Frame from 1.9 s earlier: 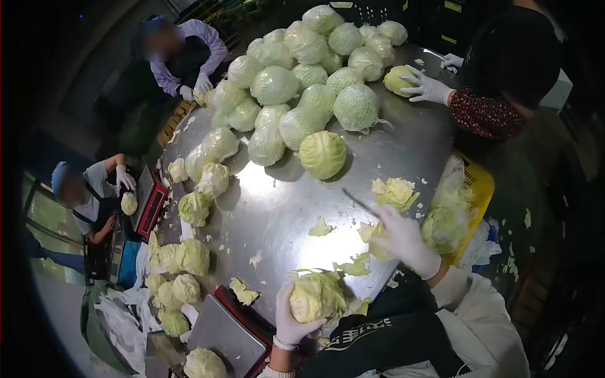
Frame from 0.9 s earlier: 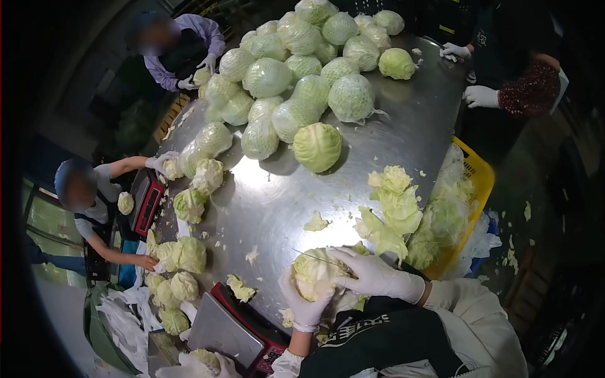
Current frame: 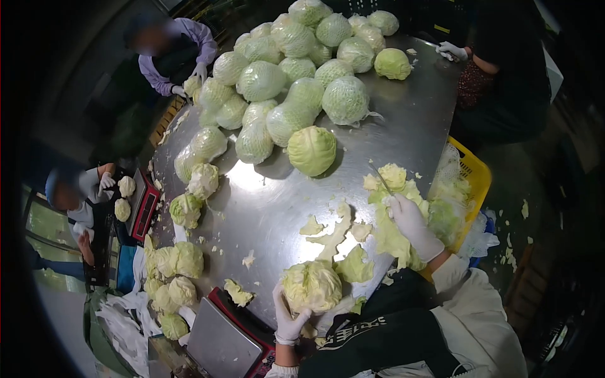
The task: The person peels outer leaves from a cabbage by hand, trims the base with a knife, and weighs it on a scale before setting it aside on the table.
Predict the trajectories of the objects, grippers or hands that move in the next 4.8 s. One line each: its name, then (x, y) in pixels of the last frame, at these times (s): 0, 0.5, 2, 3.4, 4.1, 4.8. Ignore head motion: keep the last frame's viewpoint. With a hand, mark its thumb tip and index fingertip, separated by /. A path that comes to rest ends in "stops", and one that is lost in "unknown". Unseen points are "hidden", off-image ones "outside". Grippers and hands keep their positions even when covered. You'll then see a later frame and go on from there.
curved knife: (386, 185) (327, 273) (353, 207) (368, 221) (386, 265) (390, 267)
pale green cabbage: (311, 287) (322, 273) (312, 297) (307, 315) (202, 267) (203, 268)
green cabbage: (312, 150) (312, 150) (312, 150) (312, 150) (312, 150) (320, 193)
left hand: (312, 310)/(292, 281) (346, 286)/(306, 263) (327, 320)/(292, 295) (283, 325)/(298, 299) (217, 257)/(222, 252) (326, 195)/(289, 174)
right hand: (387, 203)/(385, 205) (349, 284)/(344, 249) (355, 226)/(358, 209) (385, 254)/(387, 232) (385, 279)/(383, 260) (391, 296)/(388, 264)

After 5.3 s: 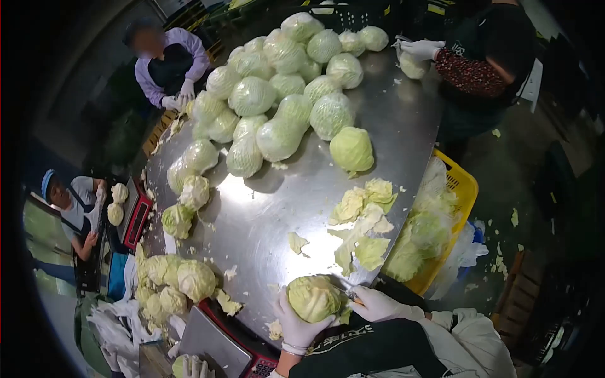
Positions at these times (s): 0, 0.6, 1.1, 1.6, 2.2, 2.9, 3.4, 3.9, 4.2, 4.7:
curved knife: (346, 292) (342, 284) (321, 262) (338, 279) (314, 281) (353, 223) (312, 281) (343, 232) (296, 282) (326, 289)
green cabbage: (314, 298) (318, 288) (308, 283) (299, 280) (305, 283) (321, 286) (314, 288) (307, 304) (307, 308) (316, 303)
left hand: (334, 318)/(285, 288) (337, 311)/(295, 279) (323, 311)/(280, 284) (299, 292)/(277, 279) (320, 293)/(286, 279) (336, 304)/(307, 286) (335, 303)/(303, 280) (327, 330)/(294, 297) (322, 328)/(290, 297) (327, 320)/(295, 290)
right hand: (354, 302)/(355, 291) (355, 295)/(358, 289) (330, 287)/(329, 265) (337, 293)/(335, 277) (335, 291)/(331, 266) (364, 230)/(362, 222) (332, 295)/(328, 270) (355, 251)/(357, 236) (309, 293)/(307, 277) (328, 306)/(317, 281)

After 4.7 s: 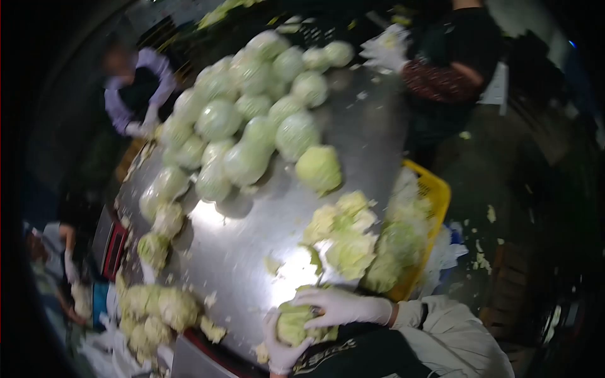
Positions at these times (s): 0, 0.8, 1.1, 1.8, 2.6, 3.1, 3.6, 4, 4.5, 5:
curved knife: (307, 308) (343, 269) (315, 308) (303, 296) (336, 240) (310, 270) (320, 249) (375, 220) (311, 286) (360, 243)
green cabbage: (299, 322) (292, 314) (299, 315) (298, 296) (288, 307) (309, 288) (327, 295) (304, 307) (319, 305) (282, 301)
left hand: (312, 338)/(277, 311) (284, 318)/(291, 299) (278, 324)/(286, 315) (311, 304)/(274, 292) (290, 326)/(264, 305) (304, 308)/(292, 280) (339, 310)/(310, 282) (315, 327)/(282, 297) (331, 318)/(301, 288) (278, 313)/(265, 296)
right hand: (311, 324)/(297, 301) (343, 281)/(341, 257) (315, 326)/(305, 292) (325, 308)/(318, 281) (351, 249)/(352, 251) (328, 293)/(323, 258) (336, 265)/(332, 255) (374, 242)/(374, 226) (334, 293)/(323, 280) (349, 257)/(351, 231)

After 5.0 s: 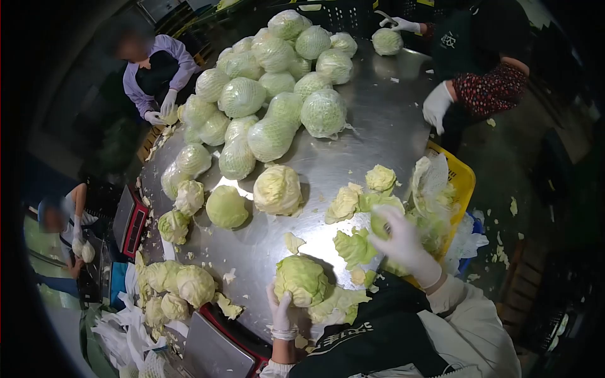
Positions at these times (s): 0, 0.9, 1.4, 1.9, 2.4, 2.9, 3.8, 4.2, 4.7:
curved knife: (383, 225) (344, 274) (343, 283) (372, 273) (343, 244) (341, 257) (360, 268) (337, 252) (338, 249)
green cabbage: (300, 281) (163, 294) (176, 310) stops
pale yellow cabbage: (278, 190) (278, 190) (278, 190) (277, 196) (326, 275) (325, 283) (337, 278) (326, 277) (336, 280)
left hand: (294, 293)/(283, 275) (152, 310)/(156, 293) (172, 243)/(171, 237) (291, 202)/(255, 193) (326, 298)/(290, 252) (338, 301)/(305, 272) (341, 287)/(311, 267) (331, 294)/(298, 267) (352, 292)/(318, 269)
right hand: (371, 239)/(374, 212) (345, 286)/(342, 279) (347, 292)/(345, 278) (376, 286)/(378, 273) (345, 277)/(348, 251) (353, 284)/(355, 271) (367, 286)/(371, 278) (357, 271)/(353, 252) (357, 266)/(353, 250)

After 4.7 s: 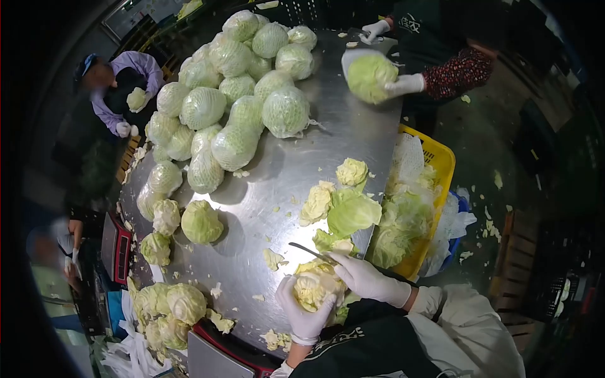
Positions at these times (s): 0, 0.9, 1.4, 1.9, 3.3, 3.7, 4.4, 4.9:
curved knife: (315, 253) (287, 294) (292, 289) (285, 286) (299, 274) (299, 269) (292, 265) (313, 265)
pale yellow cabbage: (317, 285) (314, 311) (300, 316) (295, 320) (293, 283) (291, 277) (291, 280) (289, 296)
left hand: (334, 297)/(296, 278) (333, 327)/(290, 303) (323, 335)/(276, 308) (315, 340)/(270, 309) (310, 290)/(273, 277) (310, 281)/(274, 269) (303, 279)/(272, 274) (302, 309)/(265, 299)
right hand: (336, 268)/(331, 252) (317, 313)/(307, 285) (320, 313)/(307, 281) (309, 312)/(302, 298) (322, 289)/(317, 261) (323, 285)/(318, 259) (317, 272)/(308, 256) (310, 272)/(304, 249)

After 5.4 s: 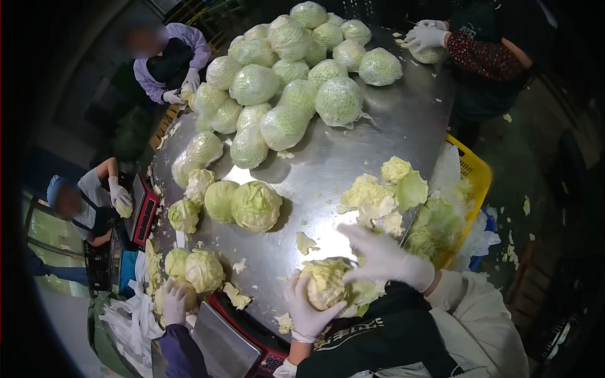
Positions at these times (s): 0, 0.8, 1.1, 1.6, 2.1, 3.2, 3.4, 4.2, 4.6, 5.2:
curved knife: (357, 255) (305, 275) (338, 234) (410, 185) (366, 235) (322, 256) (326, 248) (379, 211) (359, 237) (366, 234)
pale yellow cabbage: (324, 284) (324, 294) (309, 301) (295, 294) (311, 274) (309, 268) (307, 275) (252, 273) (162, 278) (170, 297)
left hand: (342, 304)/(307, 276) (341, 308)/(310, 280) (327, 317)/(288, 292) (279, 303)/(290, 280) (284, 280)/(316, 263) (279, 278)/(313, 258) (296, 293)/(300, 266) (229, 288)/(247, 261) (155, 282)/(159, 287) (180, 248)/(161, 248)
right hand: (350, 265)/(345, 227) (324, 279)/(324, 261) (356, 249)/(361, 243) (412, 221)/(421, 191) (353, 265)/(349, 256) (325, 280)/(326, 257) (337, 278)/(340, 270) (376, 244)/(372, 242) (365, 262)/(359, 254) (371, 263)/(368, 251)

